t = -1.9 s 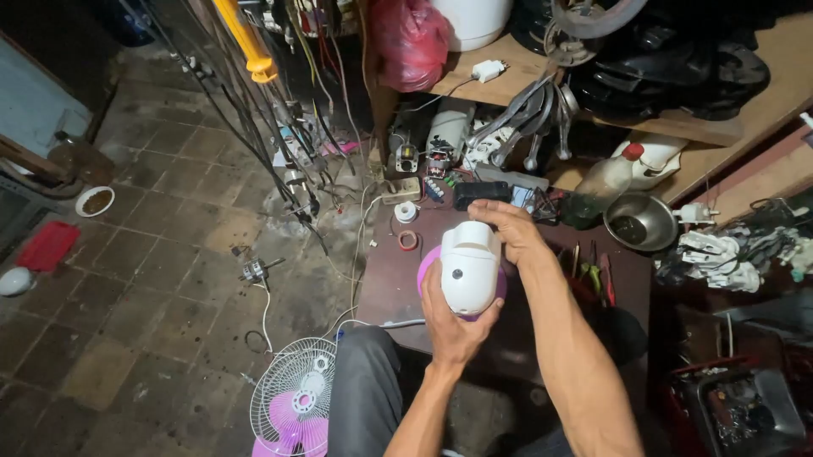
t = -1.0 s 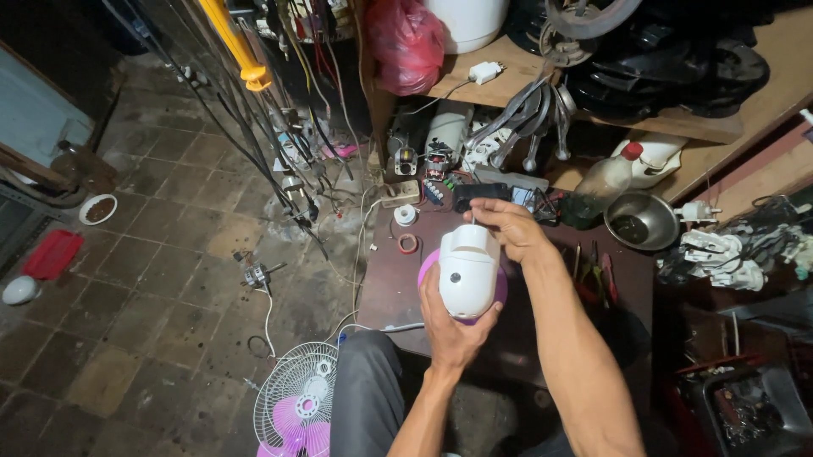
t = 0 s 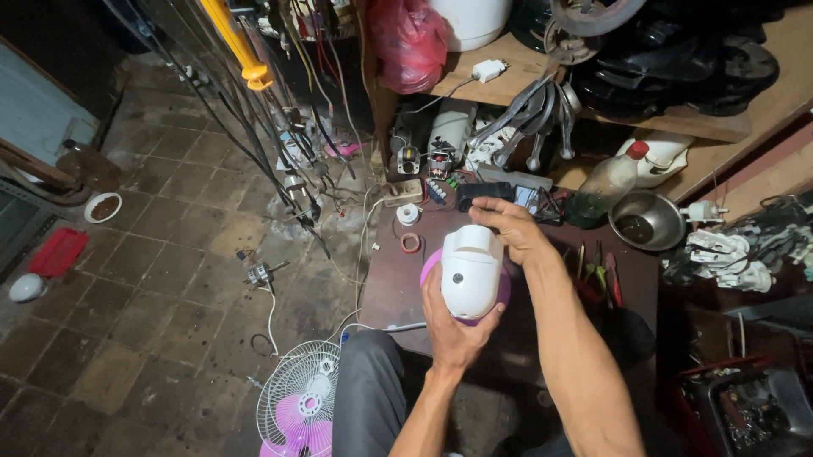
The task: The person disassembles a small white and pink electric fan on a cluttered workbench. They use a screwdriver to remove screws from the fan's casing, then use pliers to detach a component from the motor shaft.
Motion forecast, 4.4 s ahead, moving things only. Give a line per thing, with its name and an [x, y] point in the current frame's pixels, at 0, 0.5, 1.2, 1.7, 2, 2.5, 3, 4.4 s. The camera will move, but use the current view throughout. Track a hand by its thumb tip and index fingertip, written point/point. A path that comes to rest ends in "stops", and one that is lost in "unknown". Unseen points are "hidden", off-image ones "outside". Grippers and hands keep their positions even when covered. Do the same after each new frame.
white and pink electric fan body: [469, 256] [469, 257] [482, 271] [492, 272] [488, 268] [478, 260] [486, 253] [464, 262]
white domed motor cover: [470, 286] [471, 286] [479, 289] [485, 289] [480, 289] [474, 286] [479, 272] [480, 262]
long screwdriver with red handle: hidden hidden [529, 259] [529, 259] [529, 259] [529, 259] [529, 259] [568, 327]
black cloth: hidden hidden [617, 313] [628, 327] [625, 341] stops
left hand: [503, 307]/[439, 263] [503, 307]/[439, 262] [487, 257]/[437, 226] [514, 261]/[459, 230] [512, 254]/[462, 230] [495, 242]/[462, 227] [507, 223]/[484, 233] [427, 239]/[454, 226]
right hand: [471, 214]/[477, 202] [471, 210]/[478, 200] [603, 306]/[616, 298] [614, 323]/[625, 325] [533, 310]/[543, 276] [467, 313]/[520, 241] [465, 264]/[469, 263] [597, 350]/[592, 342]

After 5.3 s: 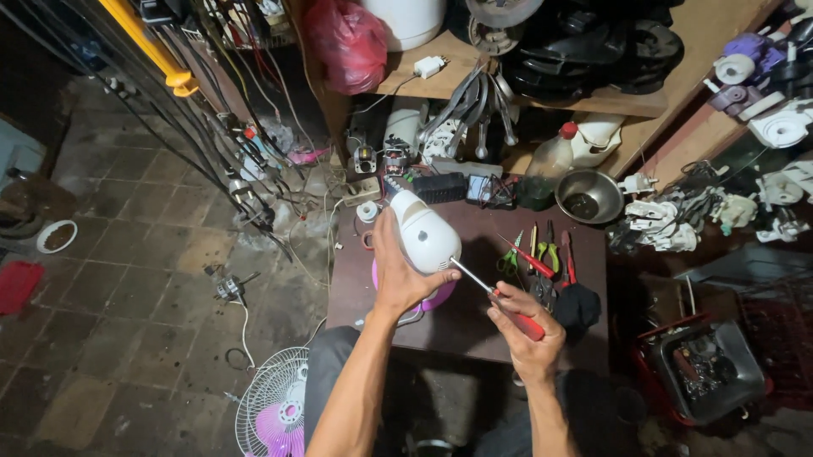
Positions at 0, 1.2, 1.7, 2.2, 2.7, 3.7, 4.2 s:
white and pink electric fan body: [417, 251] [421, 258] [405, 247] [394, 245] [389, 244] [417, 255] [411, 251]
white domed motor cover: [432, 242] [437, 243] [388, 206] [378, 199] [385, 203] [429, 236] [426, 235]
long screwdriver with red handle: [502, 303] [481, 294] [461, 285] [420, 253] [411, 241] [467, 280] [484, 295]
left hand: [457, 275]/[388, 210] [455, 272]/[415, 195] [407, 239]/[364, 161] [395, 231]/[353, 154] [402, 232]/[361, 155] [444, 267]/[408, 190] [406, 194]/[377, 210]
right hand: [491, 314]/[501, 305] [486, 304]/[474, 279] [458, 296]/[451, 276] [422, 266]/[416, 246] [418, 259]/[412, 243] [473, 285]/[463, 277] [479, 286]/[465, 277]

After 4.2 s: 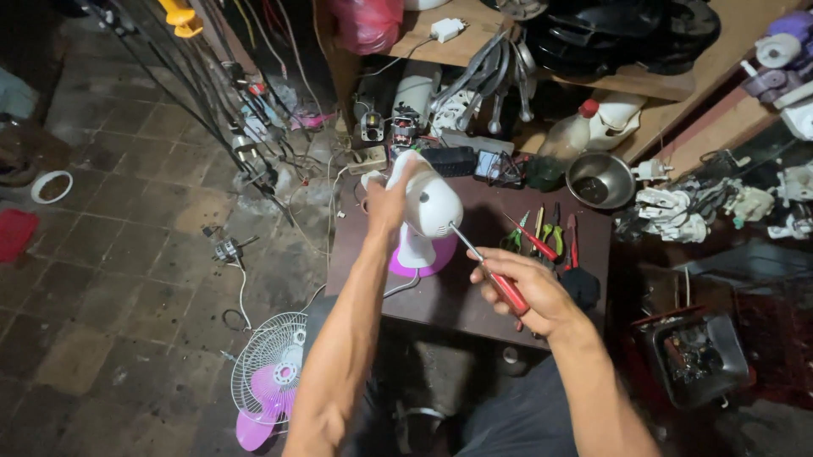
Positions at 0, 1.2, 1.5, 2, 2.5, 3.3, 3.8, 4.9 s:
long screwdriver with red handle: [492, 273] [477, 267] [470, 253] [485, 263] [483, 273] [481, 265] stops
left hand: [419, 163]/[386, 179] [440, 179]/[414, 183] [440, 179]/[414, 185] [441, 179]/[411, 186] [440, 179]/[411, 185] [434, 179]/[421, 182] [438, 181]/[413, 184] [437, 179]/[411, 184]
right hand: [487, 263]/[472, 253] [476, 260]/[466, 260] [469, 268]/[473, 249] [481, 273]/[485, 254] [488, 263]/[463, 276] [481, 280]/[484, 251] [475, 280]/[472, 263] [478, 274]/[476, 257]

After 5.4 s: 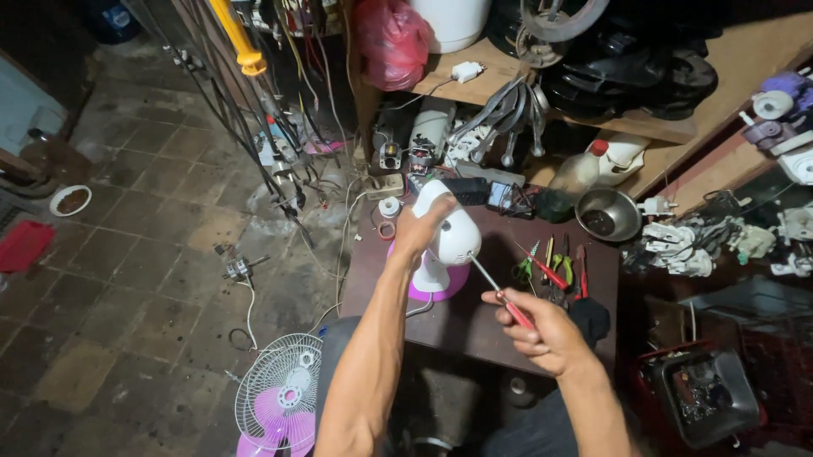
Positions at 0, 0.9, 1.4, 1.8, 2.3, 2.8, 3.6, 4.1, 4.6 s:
right hand: [508, 292]/[485, 298] [501, 304]/[504, 280] [501, 298]/[496, 286] [513, 292]/[502, 281] [490, 302]/[502, 280] [497, 304]/[500, 276] [485, 299]/[497, 278] [492, 296]/[495, 282] [507, 291]/[478, 300]

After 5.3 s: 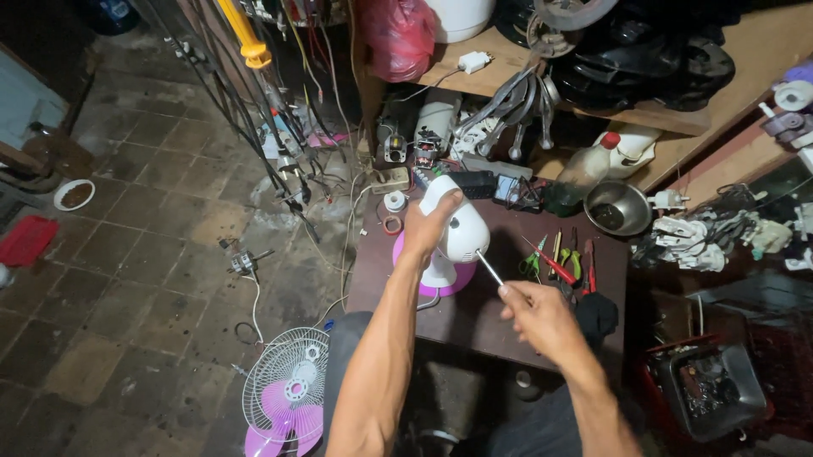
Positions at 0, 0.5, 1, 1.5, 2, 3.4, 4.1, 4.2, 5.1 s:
long screwdriver with red handle: [504, 288] [512, 286] [509, 279] [508, 278] [515, 274] [523, 302] [540, 290] [552, 293] hidden
left hand: [467, 195]/[451, 205] [432, 217]/[423, 240] [435, 245]/[476, 236] [432, 246]/[474, 241] [438, 247]/[476, 239] [432, 246]/[469, 240] [431, 248]/[474, 236] [425, 254]/[473, 248] [437, 185]/[451, 176]
right hand: [504, 291]/[502, 288] [503, 287]/[515, 283] [507, 284]/[506, 275] [515, 284]/[506, 287] [515, 290]/[518, 277] [517, 279]/[503, 282] [548, 304]/[538, 290] [553, 304]/[553, 294] [438, 266]/[481, 214]

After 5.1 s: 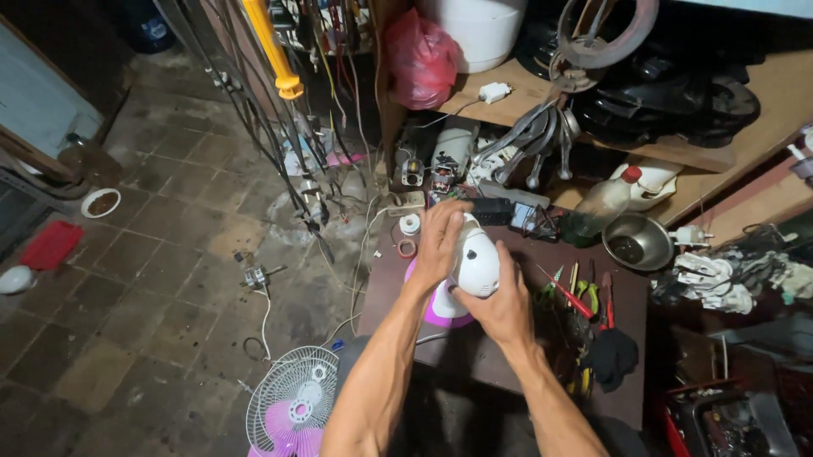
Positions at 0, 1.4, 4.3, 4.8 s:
white domed motor cover: [478, 265] [474, 400] hidden hidden
left hand: [458, 214]/[472, 205] [485, 431]/[450, 382] unknown
right hand: [456, 295]/[501, 244] [470, 425]/[499, 387] unknown

